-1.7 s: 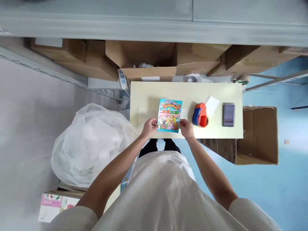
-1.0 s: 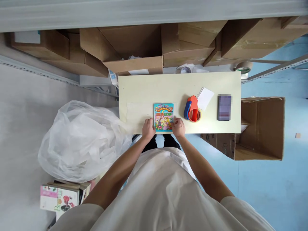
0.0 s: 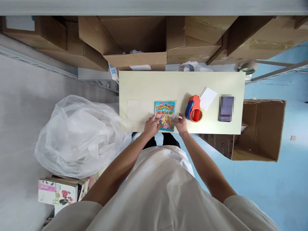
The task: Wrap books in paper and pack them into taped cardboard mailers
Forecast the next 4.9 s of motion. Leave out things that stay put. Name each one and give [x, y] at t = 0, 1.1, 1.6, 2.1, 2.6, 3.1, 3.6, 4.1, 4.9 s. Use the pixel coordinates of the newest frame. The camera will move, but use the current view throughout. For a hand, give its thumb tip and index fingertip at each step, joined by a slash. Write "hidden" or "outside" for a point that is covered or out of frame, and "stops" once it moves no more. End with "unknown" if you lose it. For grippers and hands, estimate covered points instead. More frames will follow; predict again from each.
colorful turquoise children's book: [165, 116] [160, 116] [160, 114] [161, 114] [162, 114] [149, 113] [149, 111] [132, 84] [132, 86]
translucent white wrapping sheet: [151, 111] [162, 112] [161, 112] [160, 113] [165, 114] [152, 113] [151, 111] [134, 85] [132, 86]
left hand: [158, 125]/[161, 119] [149, 115]/[160, 117] [155, 120]/[154, 115] [155, 120]/[155, 116] [159, 113]/[163, 116] [140, 109]/[143, 112] [144, 121]/[140, 117] [128, 96]/[127, 94] [131, 132]/[132, 126]
right hand: [172, 120]/[177, 115] [164, 117]/[160, 115] [156, 120]/[156, 118] [168, 120]/[169, 117] [161, 121]/[163, 117] [142, 122]/[144, 117] [156, 124]/[159, 116] [142, 100]/[142, 92] [161, 129]/[161, 124]

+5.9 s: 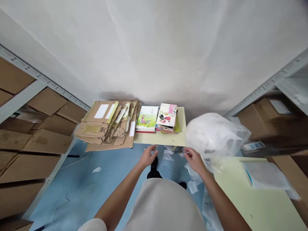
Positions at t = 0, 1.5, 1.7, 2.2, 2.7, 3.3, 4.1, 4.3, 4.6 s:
cardboard mailer with white labels: [98, 119] [80, 119] [75, 118] [65, 111] [132, 137] outside outside outside outside
left hand: [158, 151]/[158, 148] [86, 134]/[83, 135] [79, 132]/[77, 133] [62, 123]/[63, 119] [123, 130]/[121, 111] [228, 200]/[227, 207] [269, 211]/[267, 211] [261, 202]/[262, 202] [262, 197]/[263, 196]
right hand: [185, 154]/[183, 150] [108, 106]/[108, 104] [107, 105]/[109, 102] [109, 111]/[117, 102] [174, 150]/[178, 149] outside outside outside outside

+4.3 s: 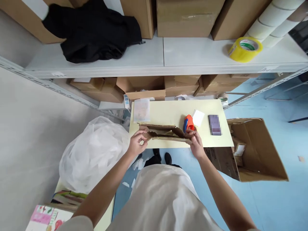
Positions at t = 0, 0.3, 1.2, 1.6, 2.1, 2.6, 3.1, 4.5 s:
left hand: [146, 142]/[145, 142] [143, 139]/[142, 139] [152, 137]/[153, 122] [143, 145]/[147, 124] [148, 135]/[145, 127] [149, 134]/[146, 126] [149, 136]/[146, 129] [153, 133]/[151, 123]
right hand: [190, 137]/[189, 137] [182, 140]/[183, 137] [176, 130]/[173, 124] [179, 134]/[175, 129] [181, 139]/[178, 137] [177, 125]/[178, 117] [177, 136]/[175, 127] [181, 131]/[177, 125]

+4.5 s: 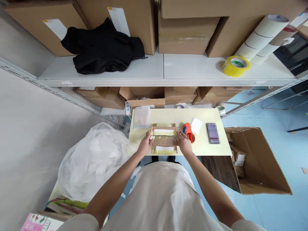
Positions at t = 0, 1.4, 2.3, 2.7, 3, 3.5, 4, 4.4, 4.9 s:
cardboard mailer with white labels: [164, 139] [166, 138] [163, 140] [164, 143] [164, 143] [164, 143] [164, 143] [180, 140] [178, 140]
orange and blue tape dispenser: [188, 133] [194, 123] [173, 132] [176, 132] [173, 134] [177, 133] [181, 129] [181, 133] [181, 134]
left hand: [152, 140]/[151, 130] [162, 146]/[163, 135] [161, 136]/[160, 129] [165, 129]/[167, 131] [158, 131]/[157, 135] [154, 131]/[153, 135] [157, 130]/[156, 133] [166, 136]/[166, 139] [165, 139]/[159, 131]
right hand: [179, 138]/[176, 132] [198, 127]/[195, 130] [177, 123]/[185, 130] [181, 124]/[187, 132] [179, 126]/[187, 133] [184, 125]/[191, 133] [188, 121]/[194, 129] [186, 126]/[193, 132] [187, 127]/[194, 132]

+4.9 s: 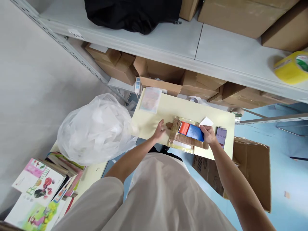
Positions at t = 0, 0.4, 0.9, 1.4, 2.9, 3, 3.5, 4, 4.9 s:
cardboard mailer with white labels: [185, 136] [183, 133] [178, 131] [179, 131] [170, 128] [171, 128] [170, 126] [170, 125] [167, 129]
orange and blue tape dispenser: [191, 132] [191, 132] [186, 128] [187, 127] [194, 132] [195, 132] [199, 133] [198, 135] [196, 134]
left hand: [169, 130]/[165, 120] [177, 142]/[182, 120] [168, 138]/[174, 120] [172, 139]/[174, 118] [173, 141]/[176, 118] [173, 141]/[176, 118] [179, 144]/[185, 125] [180, 142]/[187, 131] [156, 135]/[153, 120]
right hand: [200, 126]/[206, 134] [200, 125]/[207, 134] [192, 119]/[200, 130] [192, 119]/[199, 129] [199, 126]/[203, 135] [201, 126]/[205, 136] [202, 128]/[206, 136] [199, 130]/[202, 136] [190, 141]/[191, 136]

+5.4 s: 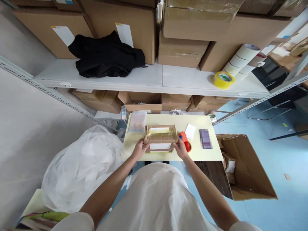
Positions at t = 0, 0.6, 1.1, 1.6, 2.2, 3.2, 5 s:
left hand: [149, 144]/[149, 140] [147, 135]/[149, 135] [149, 150]/[146, 140] [156, 140]/[151, 133] [149, 136]/[155, 132] [150, 135]/[155, 130] [141, 128]/[136, 125]
right hand: [173, 143]/[173, 137] [177, 136]/[174, 132] [175, 149]/[174, 138] unknown

